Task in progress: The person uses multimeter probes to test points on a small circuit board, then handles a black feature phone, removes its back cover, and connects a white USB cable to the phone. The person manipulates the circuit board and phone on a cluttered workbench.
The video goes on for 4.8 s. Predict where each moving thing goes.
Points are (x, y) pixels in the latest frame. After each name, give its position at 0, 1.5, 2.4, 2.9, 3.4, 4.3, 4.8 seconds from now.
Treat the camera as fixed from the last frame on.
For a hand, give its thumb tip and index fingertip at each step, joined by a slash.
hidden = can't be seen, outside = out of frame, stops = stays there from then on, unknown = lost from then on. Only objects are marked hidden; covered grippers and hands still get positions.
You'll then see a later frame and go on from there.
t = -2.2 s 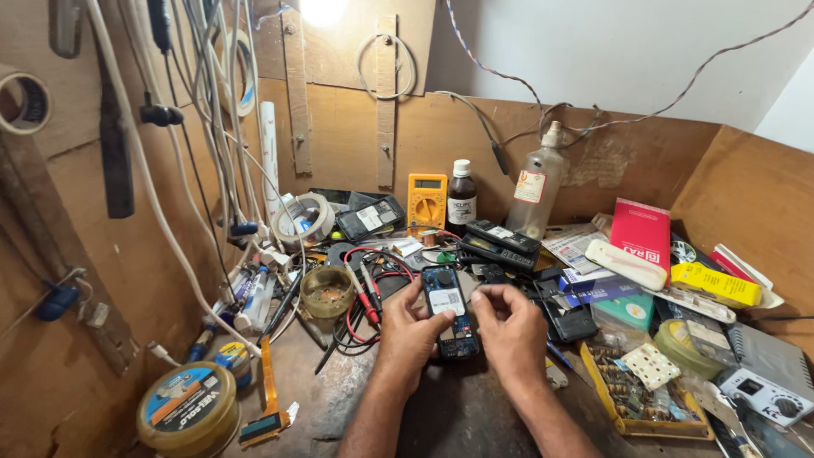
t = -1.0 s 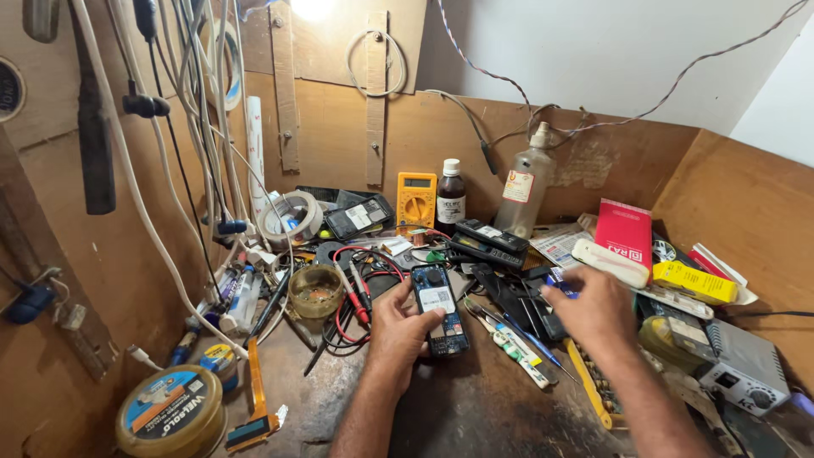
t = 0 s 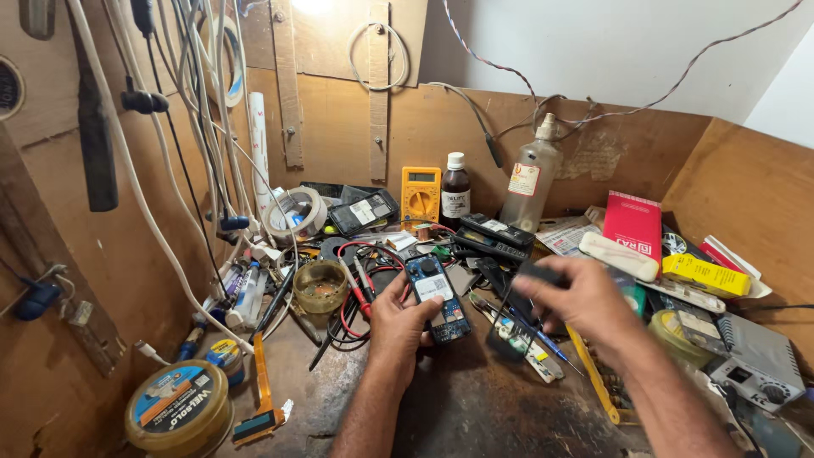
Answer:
black feature phone: (438, 298) (407, 284) (424, 285) (427, 287) (429, 285) (429, 287) (436, 295)
black phone back housing: (524, 312) (479, 326) (424, 284) (425, 286) (428, 284) (428, 288) (435, 296)
left hand: (437, 302)/(423, 269) (390, 279)/(385, 262) (378, 267)/(414, 264) (384, 265)/(417, 272) (392, 267)/(419, 276) (415, 280)/(411, 259) (401, 270)/(398, 261)
right hand: (518, 287)/(517, 289) (473, 352)/(507, 321) (423, 307)/(448, 272) (424, 307)/(450, 274) (425, 308)/(448, 273) (447, 313)/(450, 310) (461, 310)/(461, 302)

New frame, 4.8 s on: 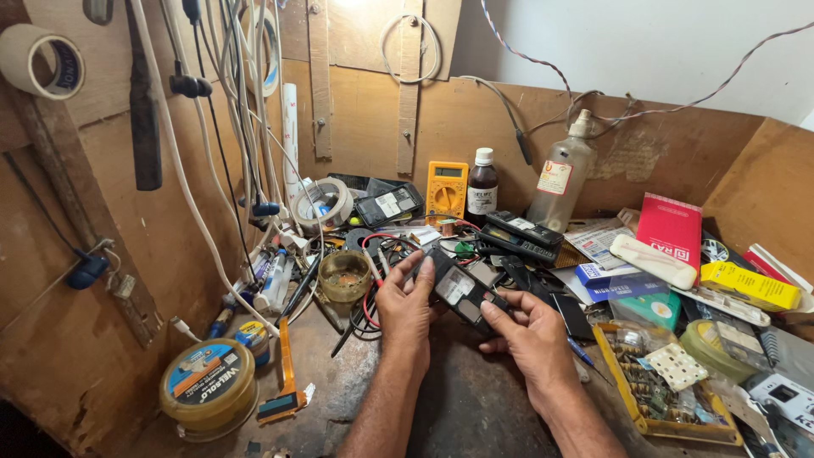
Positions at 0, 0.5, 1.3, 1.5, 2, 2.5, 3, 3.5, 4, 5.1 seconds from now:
black feature phone: (463, 290) (462, 293) (469, 296) (469, 295) (467, 297) (467, 298) (471, 312) (468, 291) (488, 306) (482, 311)
black phone back housing: (463, 290) (462, 293) (469, 296) (469, 295) (467, 297) (467, 298) (471, 312) (468, 291) (488, 306) (482, 311)
left hand: (429, 263)/(425, 255) (432, 270)/(433, 259) (433, 265)/(434, 252) (439, 269)/(439, 251) (434, 270)/(436, 253) (434, 272)/(437, 254) (451, 279)/(454, 261) (448, 268)/(440, 250) (487, 304)/(473, 245) (461, 299)/(468, 289)
right hand: (488, 306)/(487, 298) (492, 303)/(492, 296) (493, 304)/(492, 293) (495, 303)/(494, 292) (495, 300)/(494, 291) (494, 298)/(497, 292) (487, 298)/(490, 305) (496, 288)/(491, 295) (504, 287)/(504, 275) (488, 301)/(495, 295)

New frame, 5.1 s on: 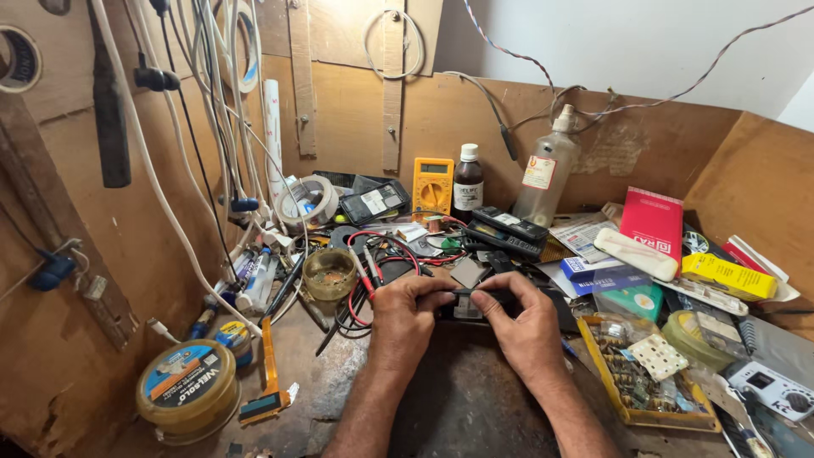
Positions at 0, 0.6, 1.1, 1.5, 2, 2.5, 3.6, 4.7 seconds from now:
black feature phone: (467, 305) (470, 297) (472, 288) (468, 286) (469, 275) (461, 283) (462, 296) (440, 278)
black phone back housing: (467, 305) (469, 297) (472, 287) (469, 286) (470, 275) (462, 283) (463, 296) (441, 278)
left hand: (446, 294)/(453, 283) (447, 287)/(452, 274) (452, 300)/(452, 271) (451, 299)/(449, 271) (450, 292)/(447, 272) (455, 274)/(446, 243) (431, 269)/(435, 262) (428, 269)/(426, 268)
right hand: (473, 294)/(480, 289) (476, 289)/(488, 270) (495, 281)/(498, 262) (494, 279)/(493, 262) (491, 276)/(493, 272) (472, 287)/(482, 272) (493, 284)/(485, 277) (473, 291)/(468, 295)

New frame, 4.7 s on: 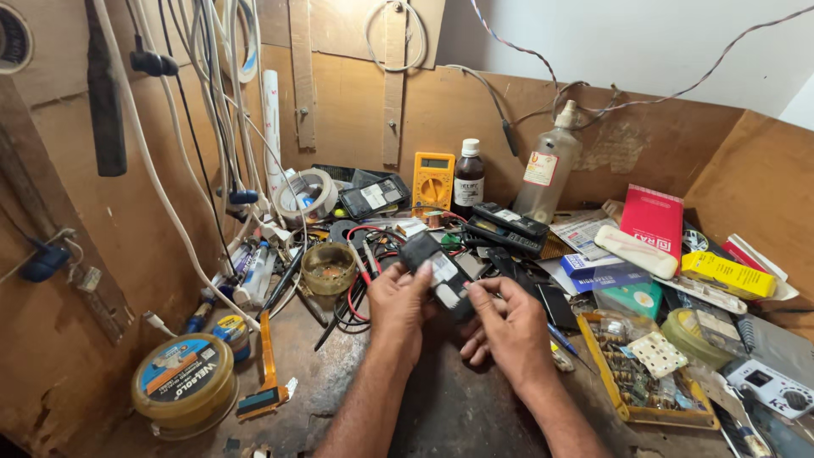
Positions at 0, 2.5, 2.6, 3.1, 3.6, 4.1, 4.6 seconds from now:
black feature phone: (441, 276) (435, 303) (435, 303) (435, 303) (434, 285) (418, 253) (422, 247)
white USB cable: hidden (246, 435) (322, 332) (462, 329) (448, 368) (453, 369) (459, 365)
left hand: (428, 267)/(426, 266) (296, 439)/(294, 432) (347, 400)/(340, 391) (445, 301)/(441, 308) (456, 305)/(401, 282) (426, 263)/(400, 241) (426, 258)/(383, 230)
right hand: (474, 290)/(468, 294) (464, 275)/(466, 282) (458, 280)/(447, 288) (485, 284)/(458, 299) (494, 282)/(479, 280) (470, 281)/(468, 277) (463, 279)/(468, 271)

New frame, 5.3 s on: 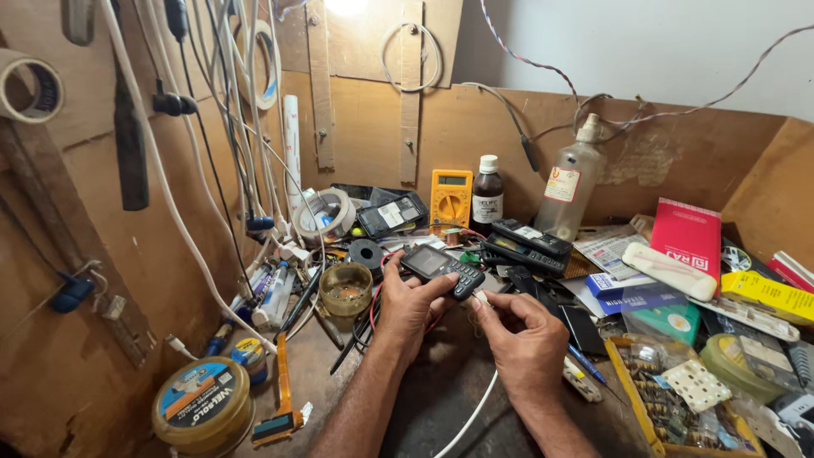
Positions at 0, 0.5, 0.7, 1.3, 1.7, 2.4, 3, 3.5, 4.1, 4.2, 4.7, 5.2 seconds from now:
black feature phone: (443, 271) (440, 268) (441, 270) (442, 268) (444, 270) (464, 276) (460, 277) (462, 279) stops
white USB cable: (478, 407) (474, 419) (475, 421) (482, 406) (487, 407) (489, 381) stops
left hand: (450, 279)/(405, 249) (456, 283)/(404, 238) (457, 284)/(407, 239) (457, 288)/(398, 238) (457, 289)/(402, 235) (462, 300)/(433, 244) (458, 298)/(453, 264) (459, 300)/(456, 267) stops
right hand: (477, 303)/(483, 292) (475, 308)/(479, 298) (475, 310)/(479, 299) (475, 309)/(482, 304) (471, 313)/(482, 310) (489, 309)/(484, 306) (486, 310)/(483, 305) (488, 311)/(485, 305) stops

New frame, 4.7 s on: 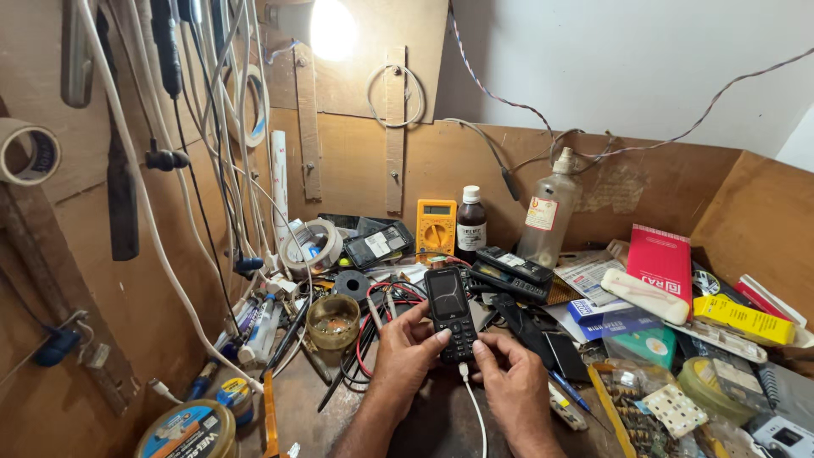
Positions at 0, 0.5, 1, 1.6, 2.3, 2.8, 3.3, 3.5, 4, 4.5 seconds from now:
black feature phone: (452, 314) (452, 317) (452, 317) (452, 318) (450, 317) (438, 306) stops
white USB cable: (478, 410) (478, 410) (478, 410) (478, 410) (478, 410) (476, 433) (477, 434) (477, 434) (475, 430) (476, 438)
left hand: (449, 333)/(442, 300) (449, 338)/(443, 303) (449, 338)/(443, 301) (449, 337)/(446, 303) (446, 337)/(436, 299) (447, 329)/(430, 298) (449, 332)/(429, 299) (449, 332)/(430, 300) (440, 322)/(427, 300) (441, 325)/(395, 281)
right hand: (476, 343)/(474, 338) (478, 346)/(477, 342) (479, 347)/(477, 342) (478, 347)/(476, 343) (477, 345)/(475, 341) (461, 357)/(464, 361) (461, 360)/(462, 364) (461, 360)/(462, 364) (462, 354)/(463, 356) (460, 358)/(464, 354)

